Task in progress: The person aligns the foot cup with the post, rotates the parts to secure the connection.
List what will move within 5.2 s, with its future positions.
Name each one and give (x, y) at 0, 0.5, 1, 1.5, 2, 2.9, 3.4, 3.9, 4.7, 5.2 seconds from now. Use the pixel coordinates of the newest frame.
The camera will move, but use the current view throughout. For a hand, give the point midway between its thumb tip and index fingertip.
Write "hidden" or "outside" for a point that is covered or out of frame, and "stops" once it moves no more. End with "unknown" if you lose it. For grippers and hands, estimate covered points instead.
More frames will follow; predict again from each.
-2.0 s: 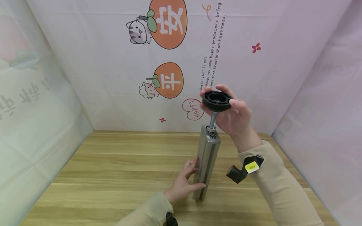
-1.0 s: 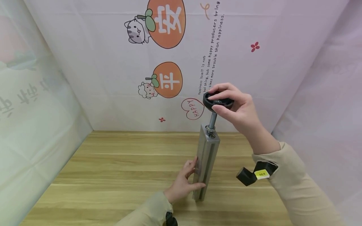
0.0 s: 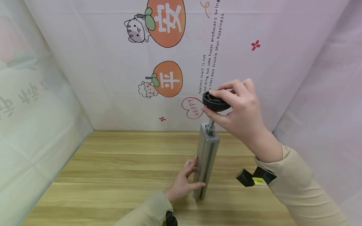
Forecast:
right hand: (210, 102) (212, 100) (224, 89) (223, 93) (224, 94) (215, 101) (215, 102) (210, 101) (218, 99) (221, 93)

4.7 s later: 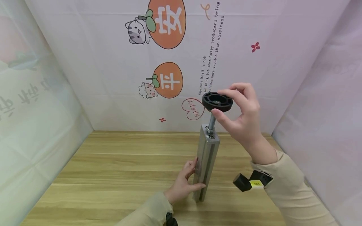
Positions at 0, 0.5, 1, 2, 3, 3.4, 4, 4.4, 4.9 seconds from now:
right hand: (219, 100) (221, 94) (222, 94) (225, 97) (215, 103) (216, 101) (213, 102) (210, 100) (223, 104)

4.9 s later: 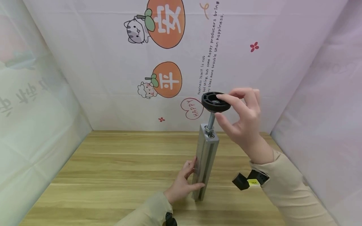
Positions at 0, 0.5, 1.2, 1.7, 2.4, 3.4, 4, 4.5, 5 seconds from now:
right hand: (221, 104) (224, 94) (218, 94) (219, 97) (220, 96) (212, 96) (226, 92) (221, 93) (222, 97)

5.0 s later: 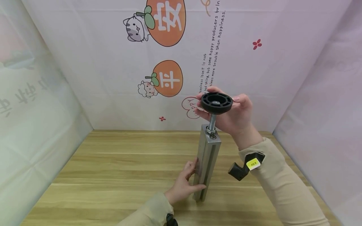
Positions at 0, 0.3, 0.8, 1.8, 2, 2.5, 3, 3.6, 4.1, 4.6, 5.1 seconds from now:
right hand: (224, 97) (227, 99) (226, 100) (223, 95) (223, 96) (231, 92) (223, 95) (224, 98) (226, 98) (222, 97) (219, 98)

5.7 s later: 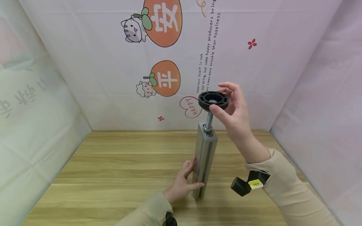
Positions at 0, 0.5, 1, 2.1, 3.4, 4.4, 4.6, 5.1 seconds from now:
right hand: (216, 94) (218, 94) (215, 98) (218, 99) (218, 103) (217, 92) stops

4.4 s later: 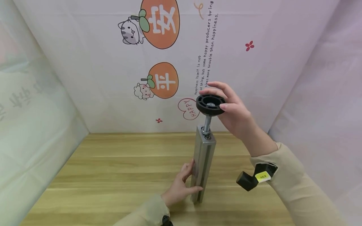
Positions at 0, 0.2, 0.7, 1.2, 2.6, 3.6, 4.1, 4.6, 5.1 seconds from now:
right hand: (216, 94) (215, 95) (216, 96) (213, 99) (218, 94) (219, 99) (217, 102) (214, 104) (208, 105)

